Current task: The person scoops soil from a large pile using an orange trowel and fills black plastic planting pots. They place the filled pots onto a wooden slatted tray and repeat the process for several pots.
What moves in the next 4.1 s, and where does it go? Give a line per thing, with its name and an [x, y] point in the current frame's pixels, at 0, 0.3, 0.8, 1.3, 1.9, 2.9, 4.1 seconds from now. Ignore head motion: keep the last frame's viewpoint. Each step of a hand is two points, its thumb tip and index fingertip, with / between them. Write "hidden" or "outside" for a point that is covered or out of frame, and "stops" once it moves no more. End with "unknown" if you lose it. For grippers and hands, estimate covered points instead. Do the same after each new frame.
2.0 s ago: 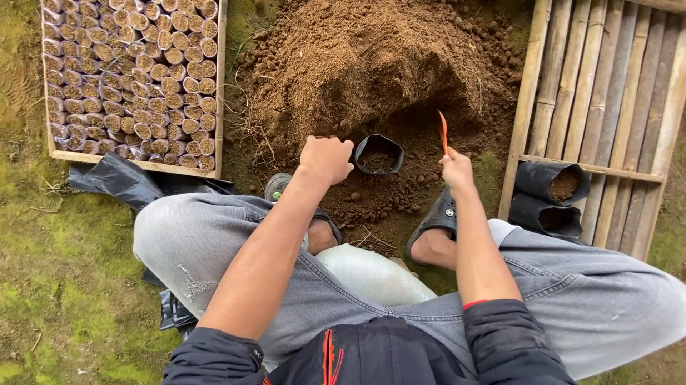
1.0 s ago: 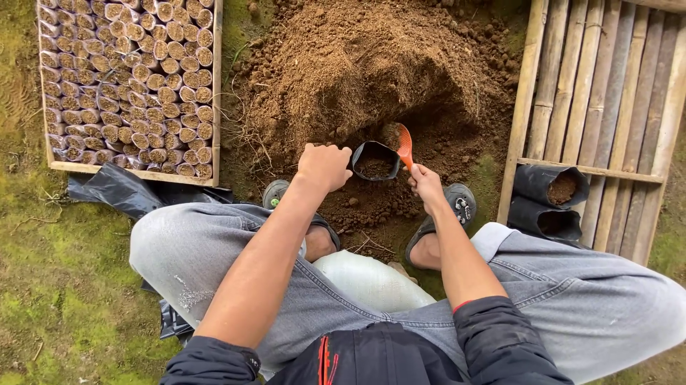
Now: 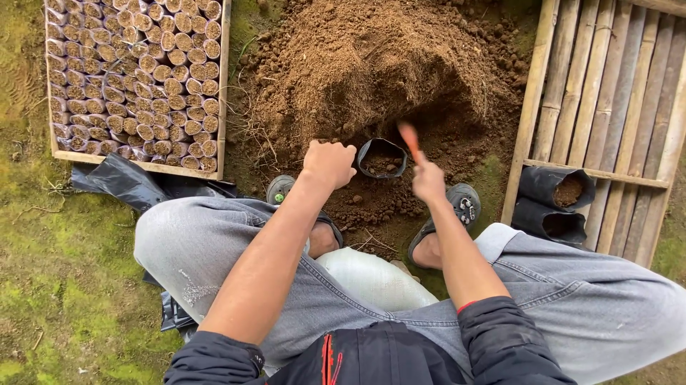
left hand: [353, 171]/[347, 155] [353, 172]/[346, 157] [353, 171]/[347, 154] [353, 171]/[347, 154] [353, 172]/[346, 157] [352, 172]/[345, 157] [363, 154]/[357, 168]
right hand: [414, 169]/[413, 156] [429, 155]/[426, 152] [416, 159]/[406, 157] [436, 164]/[435, 151] [402, 163]/[403, 152] [420, 153]/[416, 155] [408, 158]/[405, 171]

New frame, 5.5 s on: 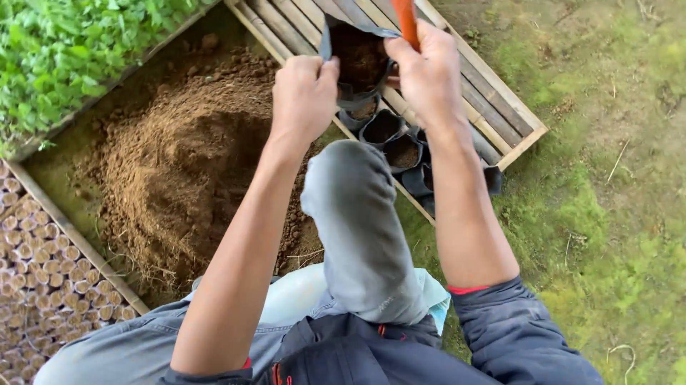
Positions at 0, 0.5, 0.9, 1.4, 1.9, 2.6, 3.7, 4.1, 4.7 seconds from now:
orange plastic scoop: [405, 19] [461, 18] [420, 87] [423, 90] [398, 68] [35, 278] [62, 382] [56, 371] outside
black plastic planting bag: [357, 61] [433, 64] [420, 101] [418, 98] [399, 96] stops
left hand: [334, 59]/[323, 97] [405, 79]/[399, 95] [396, 110]/[389, 119] [403, 111]/[390, 123] [379, 103]/[365, 116] [118, 265]/[119, 265] [79, 373]/[81, 377] [104, 353]/[103, 359] [1, 345]/outside
right hand: [391, 39]/[383, 46] [454, 65]/[451, 72] [435, 111]/[437, 119] [430, 111]/[439, 114] [411, 91]/[418, 94] [83, 271]/[87, 256] [97, 376]/[91, 364] [85, 373]/[86, 353] outside

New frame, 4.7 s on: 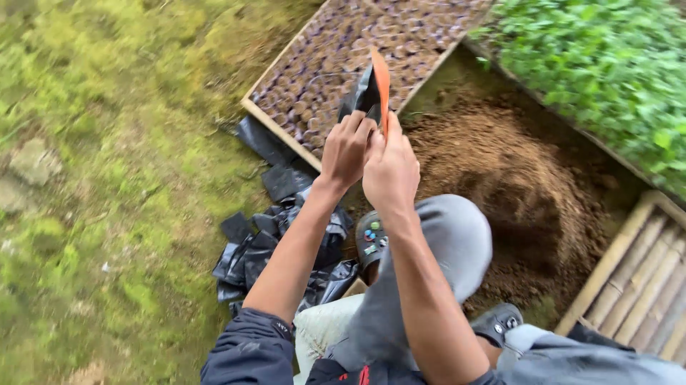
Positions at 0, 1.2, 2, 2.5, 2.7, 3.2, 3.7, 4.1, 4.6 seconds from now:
orange plastic scoop: [382, 88] [635, 201] [589, 205] [593, 199] [580, 195] [569, 202] [564, 210] [536, 233] [496, 252]
black plastic planting bag: [362, 96] [619, 260] [579, 257] [588, 259] [564, 255] [556, 250] [515, 214] [474, 208] [469, 210]
left hand: [375, 131]/[372, 132] [581, 289]/[598, 277] [551, 279]/[552, 265] [581, 249]/[560, 235] [527, 244]/[529, 230] [501, 239]/[508, 238] [490, 210]/[493, 205] [454, 198]/[456, 192] [449, 205]/[460, 189]
right hand: [382, 135]/[391, 114] [606, 258]/[612, 253] [586, 260]/[586, 252] [583, 254]/[585, 246] [574, 253]/[577, 242] [576, 263]/[576, 246] [563, 232]/[555, 242] [527, 255]/[529, 248] [489, 274]/[490, 268]

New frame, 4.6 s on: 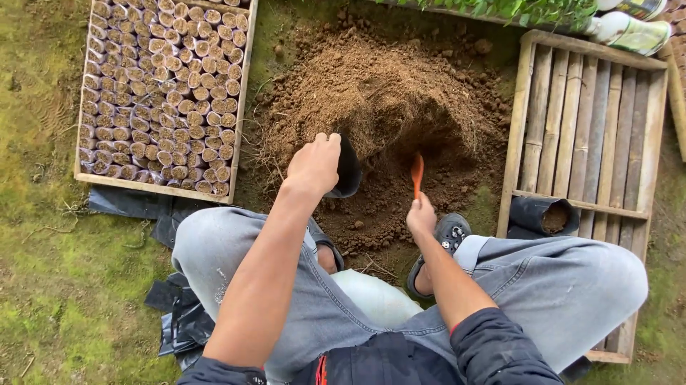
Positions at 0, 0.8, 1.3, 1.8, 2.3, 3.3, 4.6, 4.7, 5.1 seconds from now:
orange plastic scoop: [417, 174] [391, 182] [394, 172] [387, 158] [417, 170] [394, 186] [404, 162] [404, 152] [381, 165]
black plastic planting bag: [345, 168] [350, 165] [347, 172] [359, 172] [369, 169] [371, 198] [373, 190] [373, 194] [374, 203]
left hand: [328, 171]/[330, 149] [332, 169]/[335, 155] [335, 174]/[333, 170] [341, 171]/[342, 175] [344, 177]/[347, 185] [355, 204]/[359, 193] [354, 191]/[361, 182] [356, 193]/[363, 185] [358, 202]/[365, 198]
right hand: [420, 199]/[420, 192] [406, 202]/[394, 203] [425, 189]/[415, 197] [421, 186]/[418, 177] [415, 199]/[418, 186] [408, 203]/[397, 207] [431, 189]/[429, 185] [419, 184]/[418, 186] [384, 198]/[388, 201]

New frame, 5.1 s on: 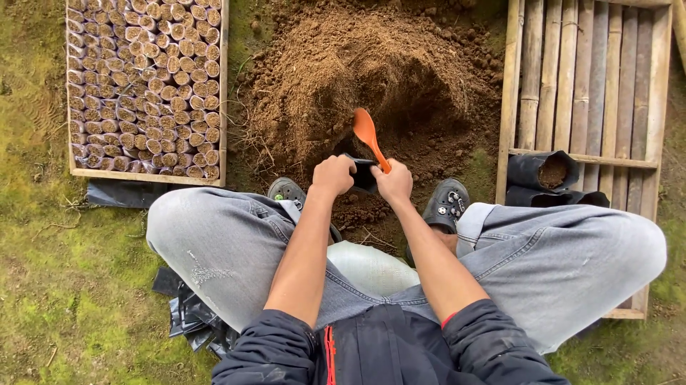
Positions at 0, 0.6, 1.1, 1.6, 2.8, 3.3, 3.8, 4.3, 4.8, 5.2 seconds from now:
orange plastic scoop: [368, 134] [404, 132] [393, 144] [383, 140] [387, 139] [369, 165] [377, 150] [375, 167] [391, 157] [369, 150]
left hand: [347, 173]/[354, 169] [346, 180]/[351, 175] [355, 169]/[350, 175] [350, 155]/[342, 163] [334, 161]/[334, 152] [331, 167]/[330, 160] [365, 183]/[339, 179] [358, 188]/[338, 191] [350, 183]/[340, 185] [355, 179]/[338, 180]
right hand: [373, 167]/[378, 170] [407, 160]/[406, 155] [408, 162]/[406, 160] [405, 153]/[404, 155] [407, 157]/[404, 154] [382, 176]/[381, 175] [402, 155]/[402, 156] [405, 176]/[403, 163] [410, 169]/[413, 171] [384, 162]/[384, 162]

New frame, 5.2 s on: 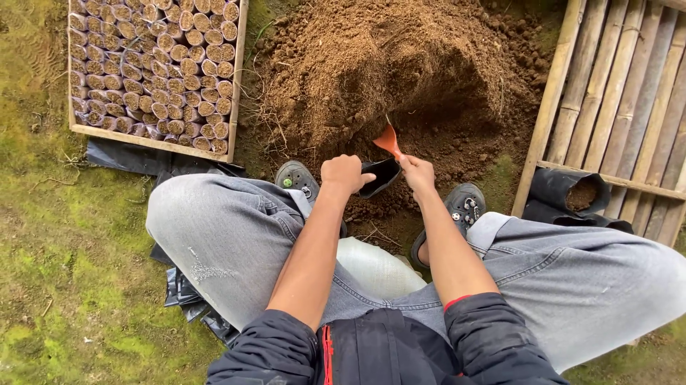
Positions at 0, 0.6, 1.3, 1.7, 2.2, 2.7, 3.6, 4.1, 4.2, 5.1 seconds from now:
orange plastic scoop: [388, 141] [402, 164] [409, 160] [382, 149] [411, 145] [404, 180] [393, 175] [456, 113] [441, 123] [410, 139]
left hand: [371, 174]/[352, 171] [362, 162]/[351, 169] [349, 165]/[346, 174] [349, 166]/[343, 174] [379, 189]/[367, 181] [395, 217]/[390, 190] [386, 212]/[382, 190] [385, 201]/[377, 187] [387, 192]/[377, 178] [347, 123]/[342, 93]
right hand: [402, 157]/[402, 156] [437, 176]/[437, 172] [425, 173]/[429, 175] [394, 162]/[391, 163] [442, 160]/[442, 160] [438, 184]/[442, 186] [409, 187]/[405, 178] [462, 140]/[465, 132] [436, 151]/[441, 141] [428, 160]/[426, 160]

